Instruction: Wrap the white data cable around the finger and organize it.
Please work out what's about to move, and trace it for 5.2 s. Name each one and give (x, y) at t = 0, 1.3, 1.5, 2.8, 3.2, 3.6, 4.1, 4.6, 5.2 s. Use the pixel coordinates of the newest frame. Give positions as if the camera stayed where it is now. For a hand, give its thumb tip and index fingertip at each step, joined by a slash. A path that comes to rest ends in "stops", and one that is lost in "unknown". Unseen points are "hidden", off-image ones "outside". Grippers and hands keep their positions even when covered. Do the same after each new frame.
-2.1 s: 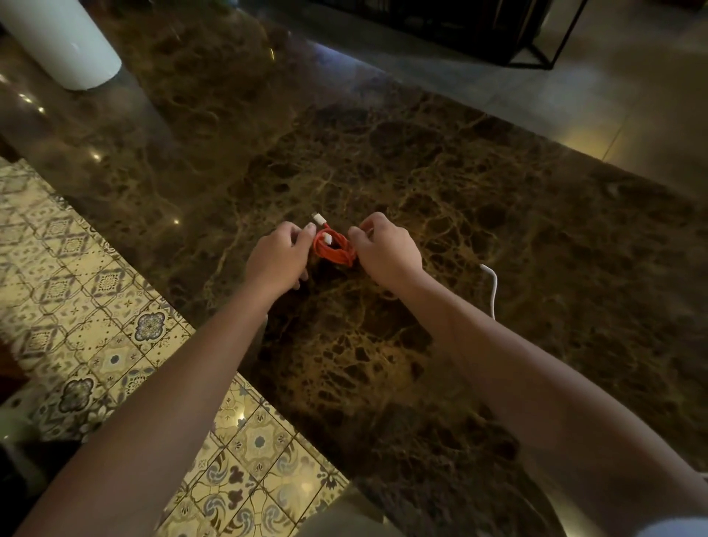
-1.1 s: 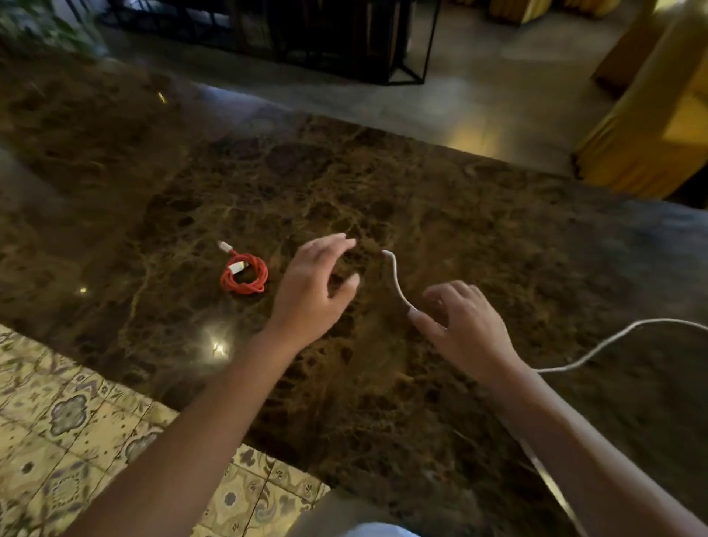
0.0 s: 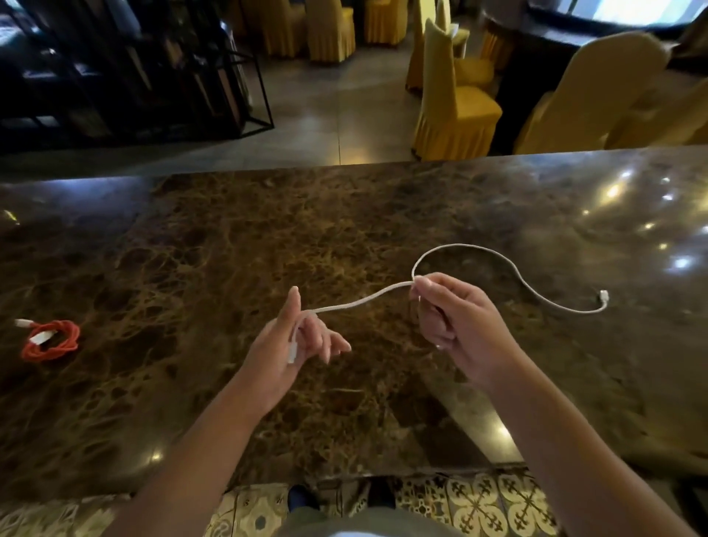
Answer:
white data cable: (418, 269) (435, 302) (427, 309) (418, 295) (435, 314) (446, 306) (380, 350) (365, 371) (371, 381)
left hand: (304, 292)/(322, 350) (437, 401)/(464, 411) (435, 392)/(462, 421) (376, 318)/(381, 252) (371, 352)/(383, 314) (419, 416)/(428, 410) (446, 448)/(456, 362) (329, 295)/(362, 281) (378, 343)/(431, 357)
right hand: (421, 281)/(412, 299) (433, 363)/(433, 369) (450, 346)/(445, 364) (365, 360)/(368, 381) (387, 386)/(388, 405) (392, 391)/(411, 405) (389, 340)/(397, 369) (365, 380)/(372, 398) (369, 352)/(377, 371)

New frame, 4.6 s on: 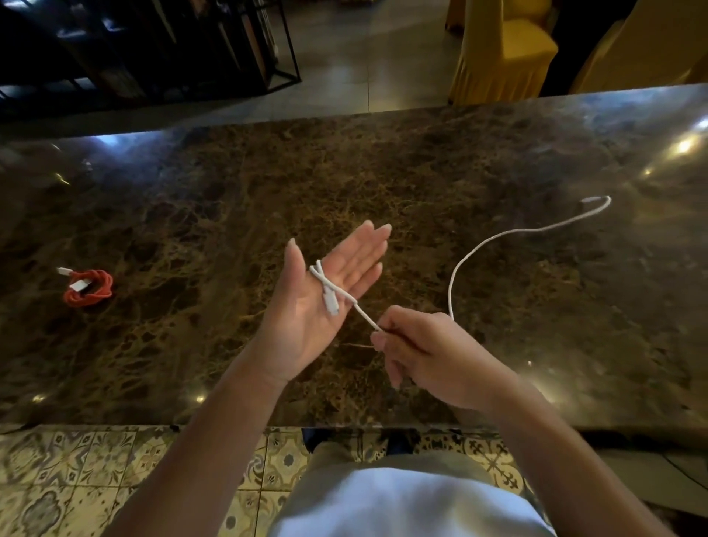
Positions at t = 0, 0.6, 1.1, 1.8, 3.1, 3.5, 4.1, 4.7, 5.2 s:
white data cable: (374, 326) (378, 335) (357, 317) (348, 302) (317, 302) (392, 340) (390, 330) (361, 300) (344, 291)
left hand: (329, 240)/(374, 232) (382, 293)/(445, 314) (273, 228)/(441, 267) (315, 243)/(380, 236) (286, 251)/(345, 247) unknown
right hand: (374, 334)/(380, 352) (372, 303)/(381, 323) (358, 343)/(374, 347) (381, 337)/(392, 352) (376, 364)/(385, 382) (389, 291)/(411, 321) (391, 331)/(397, 350) (378, 359)/(387, 388) (377, 346)/(369, 315)

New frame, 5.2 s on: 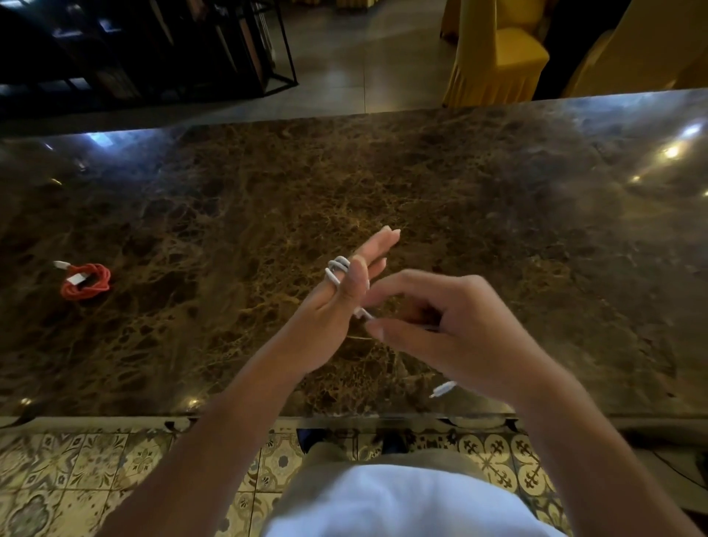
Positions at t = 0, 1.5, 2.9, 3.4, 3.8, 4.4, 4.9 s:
white data cable: (343, 277) (370, 274) (361, 289) (390, 305) (368, 285) (362, 290) (365, 284)
left hand: (370, 262)/(391, 235) (363, 245)/(396, 223) (350, 252)/(386, 253) (365, 253)/(438, 267) (328, 250)/(400, 251) (339, 245)/(381, 257) (335, 241)/(391, 258)
right hand: (375, 329)/(367, 299) (388, 263)/(388, 260) (371, 343)/(388, 362) (397, 284)/(400, 302) (374, 305)/(382, 292) (367, 301)/(367, 291) (360, 299)/(363, 276)

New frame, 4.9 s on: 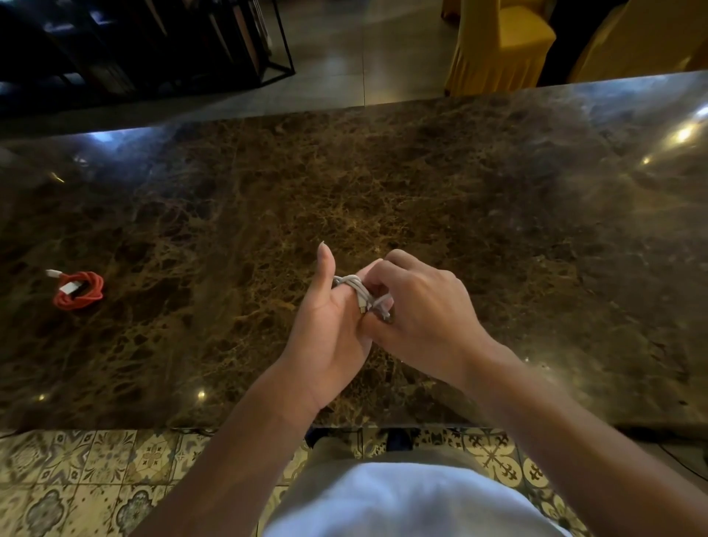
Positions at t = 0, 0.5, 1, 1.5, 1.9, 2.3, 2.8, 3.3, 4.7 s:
white data cable: (360, 295) (364, 300) (374, 304) (416, 363) (404, 341) (387, 302) (355, 255) (380, 289) (370, 292)
left hand: (327, 251)/(388, 265) (336, 255)/(410, 279) (351, 262)/(420, 284) (384, 284)/(472, 338) (364, 247)/(486, 315) (328, 217)/(458, 265) (294, 206)/(392, 211) (350, 239)/(411, 243) (319, 247)/(390, 251)
right hand: (354, 311)/(357, 286) (356, 321)/(360, 307) (360, 322)/(398, 316) (390, 293)/(404, 301) (407, 292)/(413, 321) (401, 317)/(410, 331) (387, 322)/(382, 286) (427, 268)/(407, 265) (373, 316)/(374, 279)

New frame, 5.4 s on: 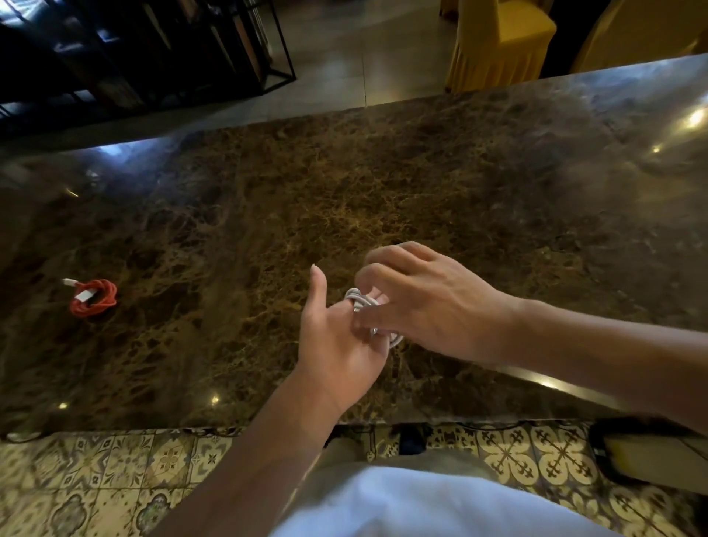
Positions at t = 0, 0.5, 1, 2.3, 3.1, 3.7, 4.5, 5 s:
white data cable: (366, 307) (367, 286) (383, 290) (379, 312) (363, 361) (360, 356) (389, 330) (377, 315)
left hand: (317, 266)/(390, 279) (306, 258)/(382, 232) (336, 247)/(404, 243) (365, 271)/(416, 267) (357, 293)/(422, 356) (368, 273)/(405, 389) (395, 247)/(469, 346) (362, 249)/(434, 322)
right hand: (375, 321)/(358, 319) (417, 277)/(414, 278) (408, 289)/(402, 276) (381, 336)/(376, 323) (361, 306)/(365, 337) (376, 314)/(374, 334) (393, 253)/(393, 303) (394, 265)/(392, 284)

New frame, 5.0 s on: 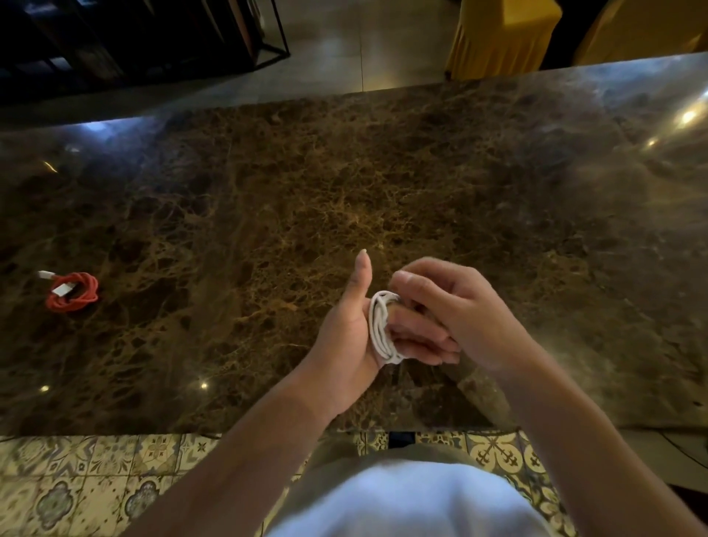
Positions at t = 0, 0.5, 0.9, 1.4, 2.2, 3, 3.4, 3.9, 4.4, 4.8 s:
white data cable: (383, 328) (358, 312) (355, 314) (366, 313) (366, 354) (383, 400) (385, 420) (377, 418) (401, 371) (383, 360)
left hand: (368, 255)/(446, 339) (319, 261)/(399, 286) (320, 272)/(389, 290) (378, 292)/(396, 289) (388, 323)/(430, 319) (400, 363)/(463, 372) (409, 387)/(468, 405) (401, 372)/(450, 401) (407, 332)/(439, 343) (396, 329)/(427, 344)
right hand: (401, 274)/(398, 293) (352, 329)/(357, 300) (359, 325)/(356, 305) (373, 311)/(383, 303) (375, 349)/(362, 376) (406, 344)/(410, 411) (366, 351)/(383, 377) (368, 355)/(373, 367) (384, 318)/(401, 334) (381, 312)/(394, 338)

